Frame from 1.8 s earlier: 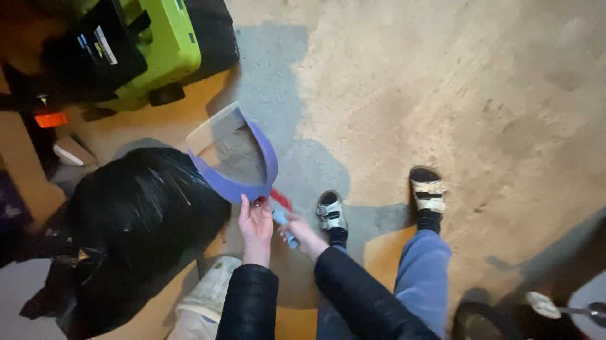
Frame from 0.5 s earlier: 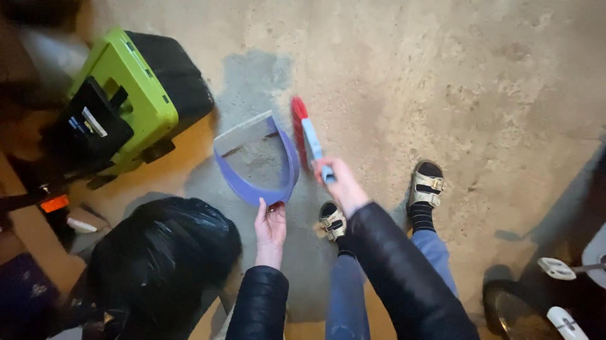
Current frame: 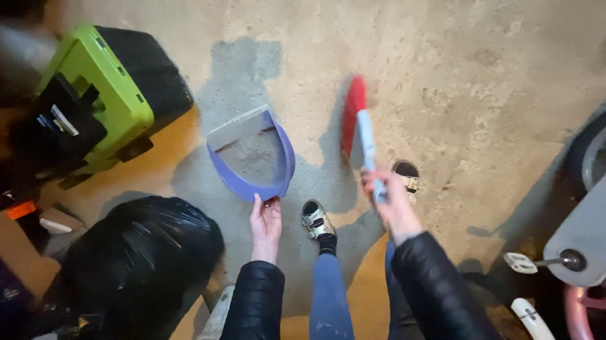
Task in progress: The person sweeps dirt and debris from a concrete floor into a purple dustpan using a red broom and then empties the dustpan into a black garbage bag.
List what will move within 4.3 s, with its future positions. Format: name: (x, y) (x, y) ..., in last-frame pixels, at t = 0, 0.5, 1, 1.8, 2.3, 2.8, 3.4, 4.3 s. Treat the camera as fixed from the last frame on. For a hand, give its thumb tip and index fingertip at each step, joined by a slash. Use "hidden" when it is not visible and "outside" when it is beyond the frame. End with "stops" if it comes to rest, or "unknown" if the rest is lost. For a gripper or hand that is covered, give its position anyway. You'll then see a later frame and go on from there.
purple dustpan: (252, 154) (257, 162) (261, 160) (276, 160) (292, 165) (334, 142) (329, 128) (320, 134)
red-bristled hand broom: (362, 127) (360, 139) (394, 157) (390, 40) outside (374, 39) (360, 76) (332, 132)
left hand: (255, 193)/(261, 189) (261, 199)/(266, 196) (266, 198)/(270, 195) (278, 193)/(280, 193) (292, 196)/(291, 190) (323, 169)/(321, 167) (315, 148)/(305, 151) (309, 152)/(302, 152)
right hand: (369, 179)/(372, 164) (384, 160)/(379, 158) (415, 173)/(413, 167) (417, 86)/(420, 61) outside (409, 64)/(404, 57) (378, 114)/(380, 102) (377, 166)/(373, 154)

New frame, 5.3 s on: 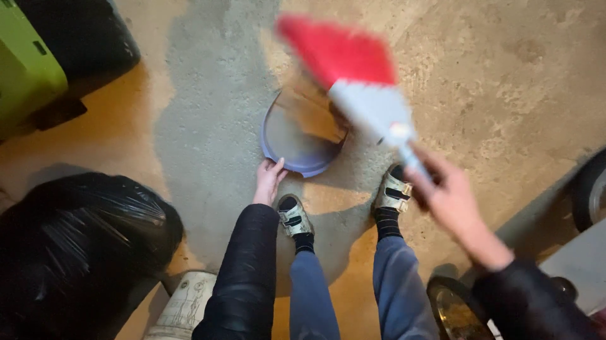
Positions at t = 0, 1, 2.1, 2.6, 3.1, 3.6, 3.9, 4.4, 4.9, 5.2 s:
purple dustpan: (304, 132) (298, 133) (284, 152) (281, 158) (280, 156) (282, 158) (272, 168) (268, 176) (277, 197) (273, 194)
red-bristled hand broom: (363, 92) (437, 97) (346, 78) (307, 163) (335, 137) (326, 129) (327, 91) (287, 197) (319, 172) (285, 234)
left hand: (285, 157)/(275, 155) (279, 167)/(275, 153) (269, 172)/(262, 170) (271, 174)/(260, 170) (267, 177)/(257, 173) (263, 181)/(252, 176) (253, 187)/(245, 181) (258, 192)/(250, 189) (265, 215)/(256, 211) (264, 215)/(259, 211)
right hand: (409, 170)/(410, 145) (449, 191)/(456, 164) (359, 143)/(361, 122) (361, 219)/(357, 200) (344, 201)/(348, 179) (362, 201)/(363, 178) (335, 146)/(343, 126) (332, 248)/(331, 226) (333, 224)/(338, 203) (317, 278)/(319, 257)

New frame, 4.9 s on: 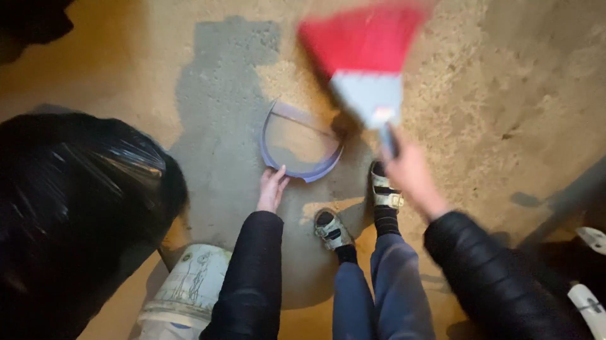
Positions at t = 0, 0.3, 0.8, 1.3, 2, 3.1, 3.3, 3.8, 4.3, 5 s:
purple dustpan: (301, 141) (294, 142) (290, 161) (287, 162) (295, 175) (287, 196) (291, 196) (292, 214) (289, 220) (283, 236)
red-bristled hand broom: (367, 79) (319, 166) (317, 80) (301, 182) (352, 149) (303, 192) (291, 233) (361, 156) (298, 225) (294, 228)
left hand: (287, 159)/(275, 161) (284, 166)/(277, 164) (275, 186)/(271, 178) (277, 188)/(271, 183) (283, 195)/(276, 193) (282, 220)/(275, 218) (283, 221)/(278, 218) (286, 236)/(283, 233) (284, 240)/(280, 236) (277, 257)/(276, 256)
right hand: (384, 151)/(390, 124) (362, 219)/(362, 196) (338, 137)/(336, 126) (353, 239)/(350, 211) (355, 202)/(361, 186) (320, 240)/(321, 218) (317, 274)/(317, 252) (355, 174)/(360, 162) (312, 268)/(312, 248) (335, 193)/(336, 188)

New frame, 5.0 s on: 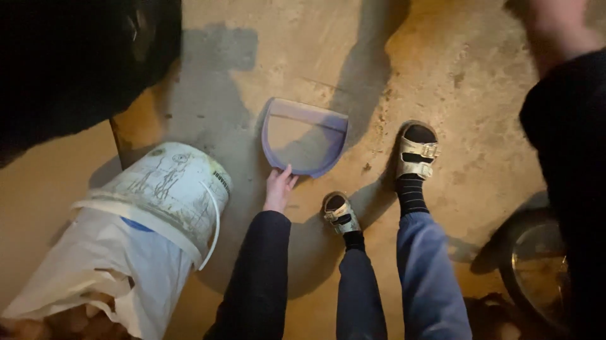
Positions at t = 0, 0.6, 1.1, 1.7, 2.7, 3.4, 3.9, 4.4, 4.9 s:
purple dustpan: (304, 137) (300, 143) (301, 144) (297, 163) (292, 177) (289, 188) (296, 185) (306, 189) (298, 210)
red-bristled hand broom: (347, 97) (338, 104) (337, 65) (312, 139) (303, 147) (303, 98) (274, 211) (426, 92) (355, 212)
left hand: (291, 161)/(286, 163) (290, 166)/(282, 164) (288, 170)/(283, 168) (288, 188)/(285, 185) (285, 200)/(282, 200) (280, 213)/(278, 210) (288, 214)/(285, 211) (295, 215)/(293, 210) (284, 235)/(282, 227)
right hand: (453, 21)/(458, 12) (348, 164)/(349, 141) (377, 138)/(384, 127) (333, 187)/(331, 173) (320, 199)/(320, 179) (303, 122)/(302, 102) (302, 254)/(302, 233) (426, 115)/(429, 114) (371, 257)/(374, 237)

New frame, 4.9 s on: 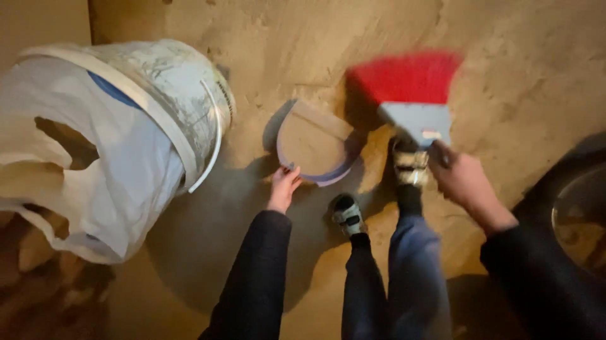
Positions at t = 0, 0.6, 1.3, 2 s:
purple dustpan: (317, 143) (328, 149) (321, 150) (301, 156)
red-bristled hand broom: (414, 107) (469, 76) (362, 114) (311, 172)
left hand: (298, 171)/(295, 164) (309, 172)/(303, 167) (306, 174)/(299, 175) (293, 181)/(287, 183)
right hand: (433, 161)/(432, 145) (460, 136)/(463, 120) (391, 180)/(395, 180) (344, 215)/(342, 196)

